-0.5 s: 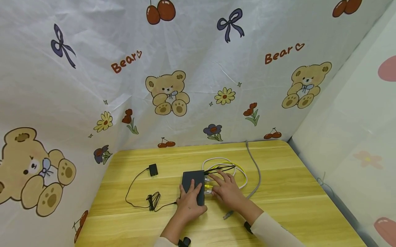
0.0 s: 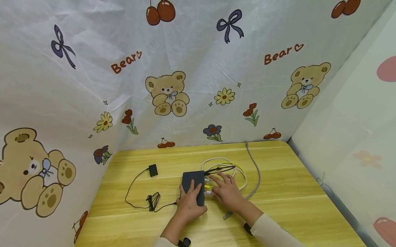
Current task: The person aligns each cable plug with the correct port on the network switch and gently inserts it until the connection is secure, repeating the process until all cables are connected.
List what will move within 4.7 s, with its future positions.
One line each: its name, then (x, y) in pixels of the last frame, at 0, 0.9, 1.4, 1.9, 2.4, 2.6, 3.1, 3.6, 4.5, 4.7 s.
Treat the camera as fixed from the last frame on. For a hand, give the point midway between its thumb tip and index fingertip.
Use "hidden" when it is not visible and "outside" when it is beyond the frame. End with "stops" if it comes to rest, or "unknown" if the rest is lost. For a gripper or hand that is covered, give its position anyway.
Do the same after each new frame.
white network cable: (238, 168) (237, 167) (223, 159) (224, 160) (231, 164) (233, 166) stops
right hand: (215, 196) (225, 191) (244, 172) (247, 169) (220, 193) (216, 194) (213, 194) (210, 195) (216, 192) (225, 191)

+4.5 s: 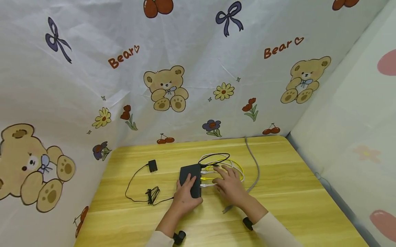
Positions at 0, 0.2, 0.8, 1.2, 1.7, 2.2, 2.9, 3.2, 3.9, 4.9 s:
gray network cable: (259, 174) (259, 174) (259, 174) (259, 175) (258, 174) (255, 177) (251, 179) (251, 179) (250, 180) (256, 182)
right hand: (216, 187) (224, 186) (231, 211) (231, 214) (230, 208) (224, 200) (213, 198) (211, 197) (208, 194) (208, 193)

